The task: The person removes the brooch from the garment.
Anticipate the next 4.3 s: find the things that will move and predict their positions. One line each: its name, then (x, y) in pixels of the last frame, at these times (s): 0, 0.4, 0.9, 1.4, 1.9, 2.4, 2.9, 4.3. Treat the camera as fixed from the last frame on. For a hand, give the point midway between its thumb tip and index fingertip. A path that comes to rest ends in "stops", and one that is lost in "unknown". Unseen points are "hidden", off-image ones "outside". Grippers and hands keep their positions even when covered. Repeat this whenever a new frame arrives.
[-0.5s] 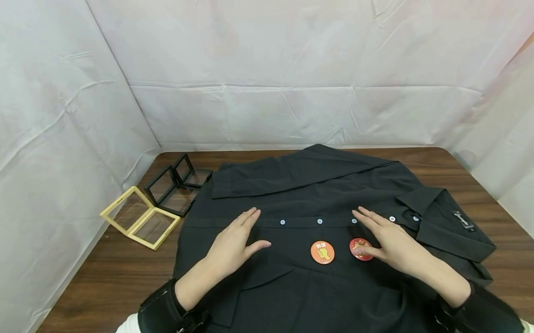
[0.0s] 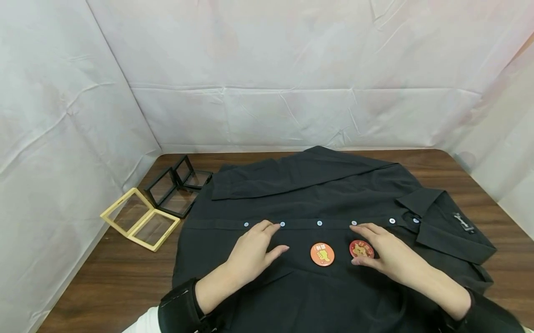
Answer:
round orange pin badge: (322, 254) (322, 254) (322, 254) (322, 254) (326, 254) (327, 253) (329, 251) (328, 245)
left hand: (283, 240) (299, 251) (314, 261) (323, 267) (326, 266) (325, 267) (325, 266) (325, 252)
right hand: (352, 246) (351, 264) (347, 284) (344, 298) (344, 299) (343, 299) (343, 299) (340, 290)

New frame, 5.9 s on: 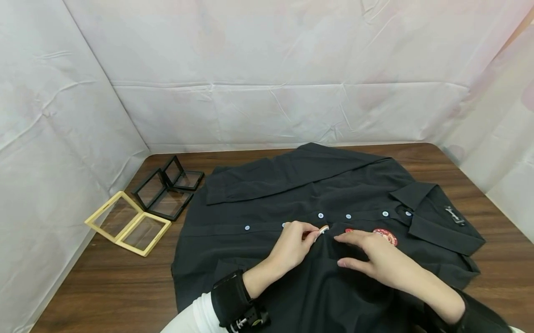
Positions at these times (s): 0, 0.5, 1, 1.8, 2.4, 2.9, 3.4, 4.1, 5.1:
right hand: (336, 253) (334, 225) (327, 220) (324, 222) (326, 224) stops

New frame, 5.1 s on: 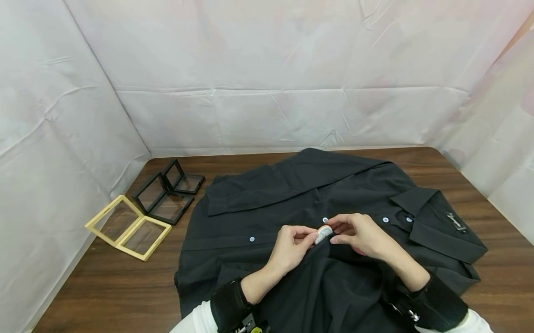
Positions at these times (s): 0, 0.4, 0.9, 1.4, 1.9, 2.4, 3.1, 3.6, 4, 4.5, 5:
round orange pin badge: (323, 234) (323, 234) (322, 233) (322, 232) (324, 234) (320, 235) (316, 233) (310, 229) (304, 224) (296, 217) (293, 207)
left hand: (318, 237) (318, 237) (319, 236) (321, 236) (322, 244) (316, 248) (311, 244) (305, 239) (299, 234) (294, 227) (290, 216)
right hand: (328, 234) (334, 236) (342, 253) (344, 287) (347, 298) (350, 304) (353, 310) (353, 312) (352, 310) (345, 286) (335, 246)

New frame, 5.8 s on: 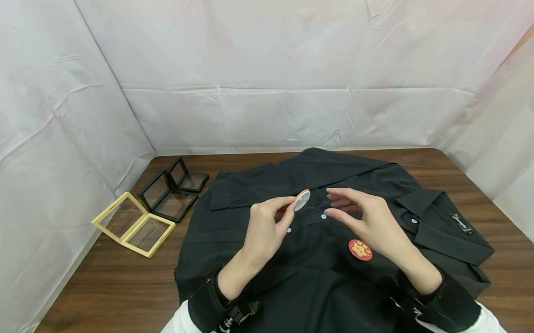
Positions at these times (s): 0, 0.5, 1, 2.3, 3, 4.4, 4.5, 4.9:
round orange pin badge: (301, 200) (307, 199) (308, 200) (309, 203) (309, 203) (285, 200) (282, 199) (263, 200)
left hand: (296, 205) (299, 201) (301, 203) (302, 205) (302, 206) (281, 205) (277, 205) (259, 205)
right hand: (327, 204) (316, 196) (314, 198) (313, 200) (313, 199) (321, 221) (322, 228) (331, 262)

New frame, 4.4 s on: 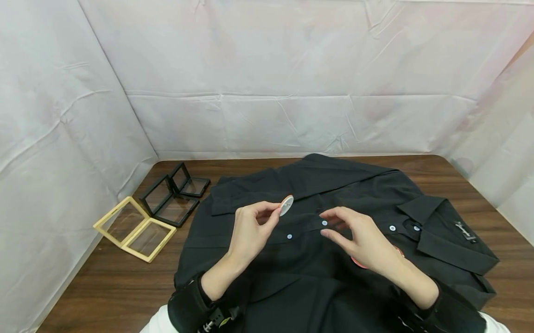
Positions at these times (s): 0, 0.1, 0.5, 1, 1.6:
round orange pin badge: (285, 205) (282, 205) (263, 205) (237, 200) (216, 189)
left hand: (281, 210) (277, 210) (260, 210) (236, 207) (212, 199)
right hand: (321, 227) (322, 235) (331, 270) (344, 299) (355, 310)

